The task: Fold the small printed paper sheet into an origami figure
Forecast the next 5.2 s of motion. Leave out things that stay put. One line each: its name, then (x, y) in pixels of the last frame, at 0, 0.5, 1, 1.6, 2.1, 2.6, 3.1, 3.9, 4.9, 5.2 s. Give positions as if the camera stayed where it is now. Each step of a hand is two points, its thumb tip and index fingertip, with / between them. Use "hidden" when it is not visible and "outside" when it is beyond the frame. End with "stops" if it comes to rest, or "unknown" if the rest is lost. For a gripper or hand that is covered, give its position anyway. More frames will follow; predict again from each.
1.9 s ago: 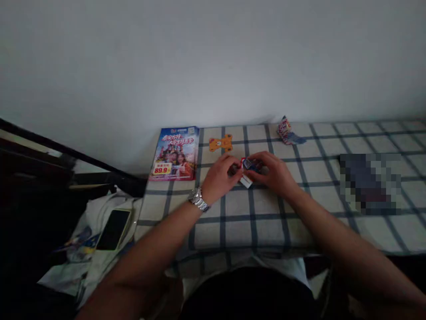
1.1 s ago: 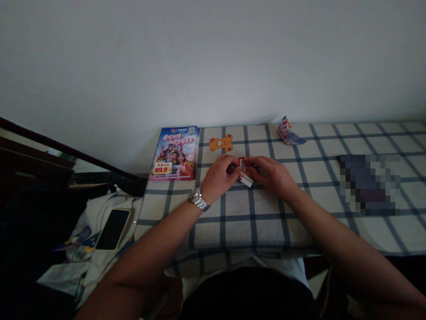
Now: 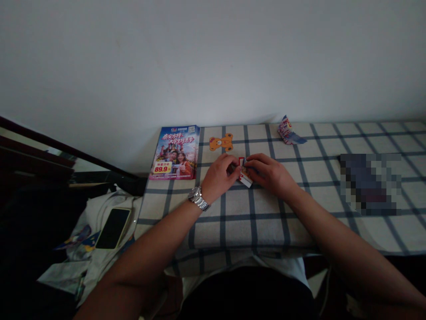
small folded printed paper: (245, 172) (244, 173) (246, 174) (246, 174) (245, 168) (245, 160) (248, 164) (246, 171) stops
left hand: (239, 168)/(239, 168) (240, 168)/(239, 168) (242, 170)/(242, 168) (245, 171)/(246, 168) (245, 168)/(240, 155) (240, 167)/(240, 164) (241, 173)/(245, 169) (246, 176)/(248, 166) (242, 172)/(241, 167) (240, 169)/(240, 166)
right hand: (250, 171)/(243, 167) (248, 173)/(243, 169) (253, 166)/(249, 164) (253, 167)/(251, 162) (256, 164)/(255, 161) (256, 163)/(257, 159) (255, 161)/(253, 158) (252, 166)/(250, 162) (252, 167)/(249, 159) (247, 171)/(244, 161)

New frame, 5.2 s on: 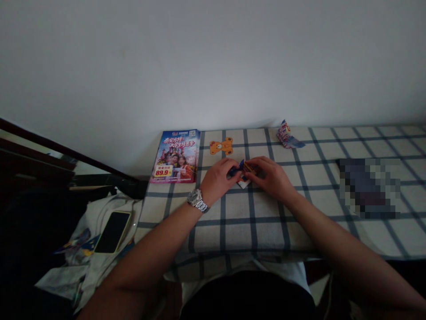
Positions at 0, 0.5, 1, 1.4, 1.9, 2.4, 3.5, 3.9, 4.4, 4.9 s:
left hand: (240, 172)/(239, 169) (239, 172)/(241, 165) (239, 172)/(241, 163) (238, 172)/(241, 163) (239, 173)/(244, 166) (240, 173)/(243, 162) (240, 174)/(238, 169) (241, 176)/(236, 171) (238, 171)/(238, 166) (241, 171)/(243, 165)
right hand: (247, 174)/(244, 165) (249, 173)/(242, 163) (249, 173)/(242, 167) (248, 174)/(241, 169) (246, 177)/(241, 173) (248, 176)/(243, 174) (249, 174)/(246, 162) (249, 173)/(247, 163) (254, 166)/(252, 161) (255, 166)/(253, 162)

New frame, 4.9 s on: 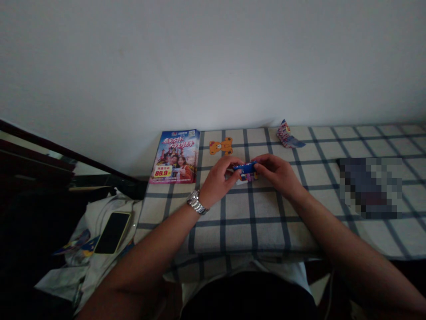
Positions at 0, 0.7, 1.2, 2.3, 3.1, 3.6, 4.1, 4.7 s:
small folded printed paper: (246, 172) (245, 177) (244, 179) (245, 171) (249, 177) (247, 175) (248, 182) (247, 179)
right hand: (255, 166)/(253, 162) (251, 171)/(250, 168) (250, 172)/(248, 173) (257, 165)/(255, 166) (255, 167)/(254, 169) (254, 168)/(253, 165) (252, 174)/(251, 174) (252, 172)/(252, 172)

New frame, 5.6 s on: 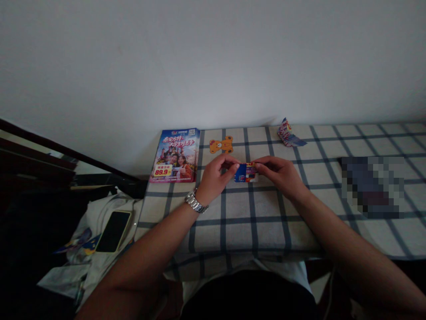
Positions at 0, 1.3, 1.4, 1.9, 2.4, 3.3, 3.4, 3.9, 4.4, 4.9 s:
small folded printed paper: (245, 172) (249, 172) (249, 173) (250, 176) (248, 173) (248, 176) (248, 178) (248, 184) (247, 190) (244, 186)
left hand: (240, 166)/(239, 165) (242, 166)/(237, 166) (243, 168)/(238, 167) (243, 170)/(239, 170) (241, 168)/(237, 168) (243, 171)/(241, 172) (244, 172)/(240, 173) (246, 173)/(243, 177) (247, 175)/(246, 177) (244, 173)/(242, 174)
right hand: (255, 167)/(252, 165) (257, 164)/(255, 165) (257, 165)/(255, 166) (258, 164)/(258, 169) (256, 165)/(253, 167) (255, 168)/(251, 171) (254, 168)/(251, 171) (252, 174)/(249, 178) (249, 178)/(248, 183) (250, 177)/(247, 180)

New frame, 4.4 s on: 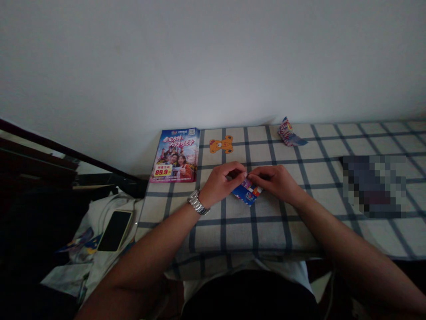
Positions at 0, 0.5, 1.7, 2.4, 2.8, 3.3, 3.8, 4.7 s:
small folded printed paper: (247, 189) (244, 185) (244, 181) (246, 176) (242, 170) (243, 169) (243, 167) (247, 170)
left hand: (247, 175)/(246, 177) (244, 173)/(243, 174) (244, 170)/(241, 172) (242, 167)/(238, 169) (237, 163)/(234, 164) (237, 163)/(233, 165) (235, 163)/(233, 162) (240, 178)/(246, 173)
right hand: (250, 178)/(248, 183) (250, 176)/(247, 180) (253, 170)/(253, 179) (253, 171)/(252, 176) (253, 172)/(250, 174) (255, 167)/(252, 173) (255, 167)/(253, 171) (257, 167)/(255, 163)

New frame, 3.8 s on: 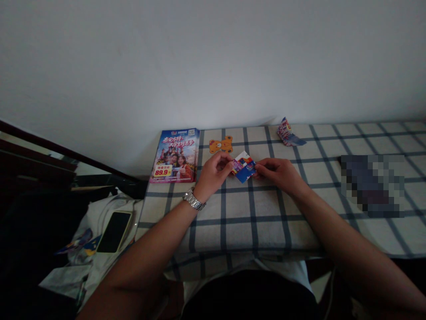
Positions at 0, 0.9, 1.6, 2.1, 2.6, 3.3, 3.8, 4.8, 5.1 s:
left hand: (235, 163)/(232, 162) (240, 178)/(246, 173) (242, 180)/(246, 174) (242, 177)/(246, 173) (241, 174)/(240, 171) (239, 168)/(238, 167) (239, 169)/(238, 167) (242, 169)/(244, 165) (243, 169)/(245, 166)
right hand: (255, 167)/(253, 171) (257, 167)/(254, 163) (253, 176)/(248, 171) (253, 174)/(251, 174) (253, 173)/(250, 171) (250, 168)/(246, 165) (248, 166)/(246, 161) (250, 167)/(249, 166) (250, 167)/(249, 168)

